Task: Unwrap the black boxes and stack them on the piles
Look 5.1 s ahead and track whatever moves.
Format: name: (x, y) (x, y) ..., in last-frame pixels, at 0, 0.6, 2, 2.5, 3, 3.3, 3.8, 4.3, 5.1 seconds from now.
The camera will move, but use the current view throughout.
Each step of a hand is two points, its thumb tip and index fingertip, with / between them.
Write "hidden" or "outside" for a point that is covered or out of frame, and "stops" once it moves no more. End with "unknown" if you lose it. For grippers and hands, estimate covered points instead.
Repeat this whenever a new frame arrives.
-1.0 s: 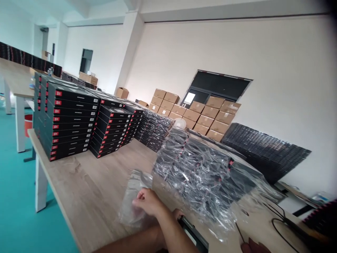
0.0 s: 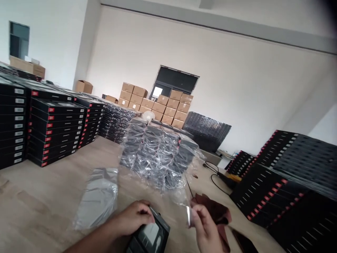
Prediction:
black charger box: (151, 233) (143, 240) (141, 232) (148, 236) (145, 246) (145, 242) (142, 249) (141, 244) (142, 235)
clear plastic bag: (182, 200) (160, 211) (159, 202) (192, 199) (167, 205) (168, 202) (167, 205) (167, 200) (164, 205)
left hand: (153, 217)/(155, 223) (152, 218)/(147, 219) (147, 213)/(146, 211) (146, 222)/(150, 198) (147, 232)/(151, 207) (146, 224)/(152, 204) (148, 238)/(156, 216) (146, 227)/(146, 212) (145, 212)/(150, 202)
right hand: (192, 212)/(191, 219) (166, 222)/(164, 219) (163, 218)/(161, 216) (195, 212)/(195, 210) (163, 217)/(162, 222) (164, 217)/(164, 224) (169, 211)/(167, 215) (164, 212)/(163, 217) (168, 215)/(170, 226)

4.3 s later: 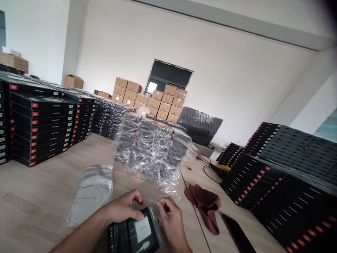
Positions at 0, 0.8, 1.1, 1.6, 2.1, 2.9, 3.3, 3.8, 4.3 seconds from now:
black charger box: (136, 233) (137, 225) (139, 226) (139, 222) (140, 220) (142, 212) (148, 204) stops
clear plastic bag: (161, 191) (158, 196) (160, 194) (159, 192) (157, 188) (154, 181) (155, 181) (155, 183) (152, 188)
left hand: (141, 217)/(141, 204) (140, 203)/(145, 194) (141, 204)/(146, 195) (140, 199)/(145, 190) (140, 196)/(144, 185) (140, 189)/(143, 183) (144, 191)/(144, 183) (142, 202)/(145, 190) unknown
right hand: (158, 202)/(158, 207) (162, 204)/(164, 214) (160, 202)/(162, 211) (163, 201)/(164, 207) (162, 207)/(160, 209) (162, 195)/(160, 199) (162, 200)/(164, 190) (158, 206)/(157, 195) (158, 203)/(157, 191)

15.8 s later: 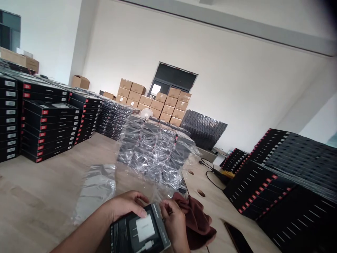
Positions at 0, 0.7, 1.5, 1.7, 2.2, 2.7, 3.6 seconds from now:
black charger box: (140, 231) (139, 224) (140, 224) (141, 220) (142, 217) (153, 209) (155, 210)
clear plastic bag: (163, 193) (159, 191) (159, 194) (159, 193) (158, 187) (163, 182) (159, 194)
left hand: (145, 217)/(149, 202) (144, 205)/(149, 196) (143, 204)/(149, 198) (144, 198)/(148, 192) (142, 194)/(149, 192) (150, 194)/(149, 184) (137, 226)/(142, 213)
right hand: (161, 202)/(160, 205) (162, 206)/(158, 197) (165, 204)/(166, 208) (166, 204)/(166, 208) (163, 203)/(163, 206) (170, 200)/(173, 191) (153, 233)/(152, 207)

